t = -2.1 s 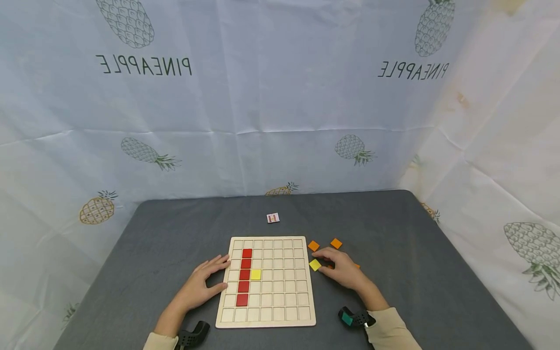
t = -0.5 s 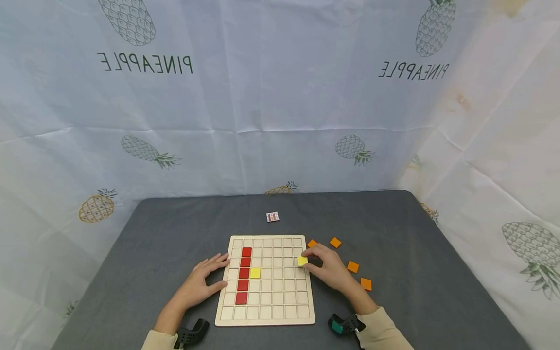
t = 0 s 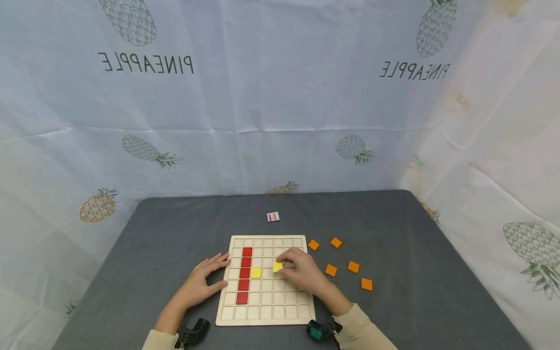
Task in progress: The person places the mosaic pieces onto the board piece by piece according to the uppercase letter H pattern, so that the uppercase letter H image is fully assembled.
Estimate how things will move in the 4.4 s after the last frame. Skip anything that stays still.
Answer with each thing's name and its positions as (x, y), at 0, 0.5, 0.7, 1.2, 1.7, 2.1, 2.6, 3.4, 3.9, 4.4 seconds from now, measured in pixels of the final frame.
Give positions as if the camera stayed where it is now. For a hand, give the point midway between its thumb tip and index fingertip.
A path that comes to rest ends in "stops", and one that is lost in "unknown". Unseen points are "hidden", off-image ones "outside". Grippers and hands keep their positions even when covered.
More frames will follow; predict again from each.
yellow square tile: (277, 266) (266, 272) stops
orange square tile: (313, 245) (313, 245) (313, 245) (313, 245) (313, 245) (313, 245) (313, 245) (313, 245) (302, 247) (286, 250)
right hand: (276, 270) (265, 275) (266, 276) (266, 277) (274, 265) (299, 247) (312, 246) (313, 248) (298, 251) (283, 252)

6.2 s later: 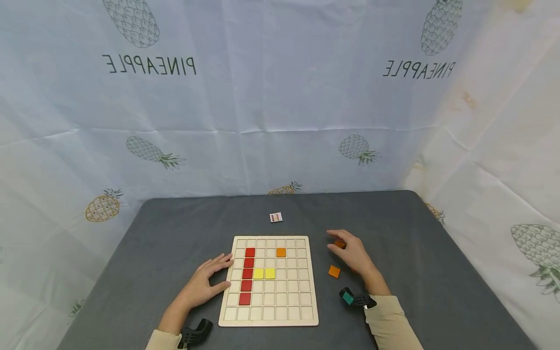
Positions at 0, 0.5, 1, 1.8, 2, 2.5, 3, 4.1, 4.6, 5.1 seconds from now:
orange square tile: (339, 243) (339, 243) (339, 243) (314, 249) (304, 253) (285, 262) stops
right hand: (328, 241) (342, 242) (339, 246) (312, 250) (301, 255) (282, 263) (278, 265) (310, 262) (330, 272) (332, 275)

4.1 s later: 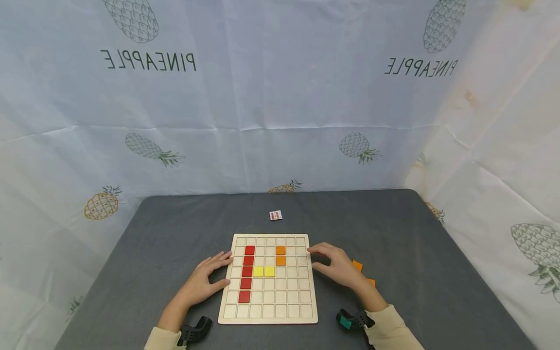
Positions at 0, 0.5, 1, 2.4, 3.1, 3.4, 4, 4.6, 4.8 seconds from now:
orange square tile: (334, 270) (334, 270) (334, 269) (285, 271) stops
right hand: (310, 260) (330, 270) (332, 273) (281, 274) (279, 274) (294, 268) (343, 263) (356, 269) (356, 270)

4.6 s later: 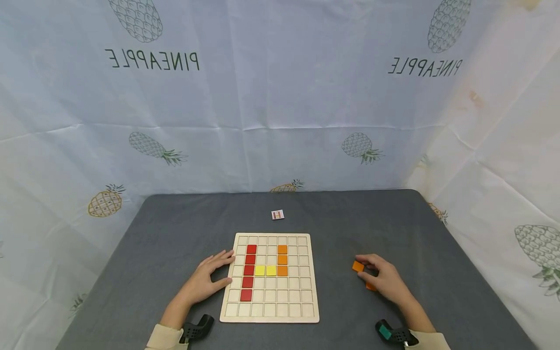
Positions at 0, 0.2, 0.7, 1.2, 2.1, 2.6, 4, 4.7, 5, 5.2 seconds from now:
orange square tile: (358, 266) (358, 267) (348, 269) (320, 278) (282, 285) stops
orange square tile: (370, 287) (370, 287) (370, 287) (370, 287) (370, 287) (370, 287) (370, 287) (371, 283) (361, 282) (348, 281)
right hand: (358, 269) (358, 270) (347, 273) (317, 281) (278, 288) (278, 288) (370, 279) (373, 288) (362, 288) (349, 286)

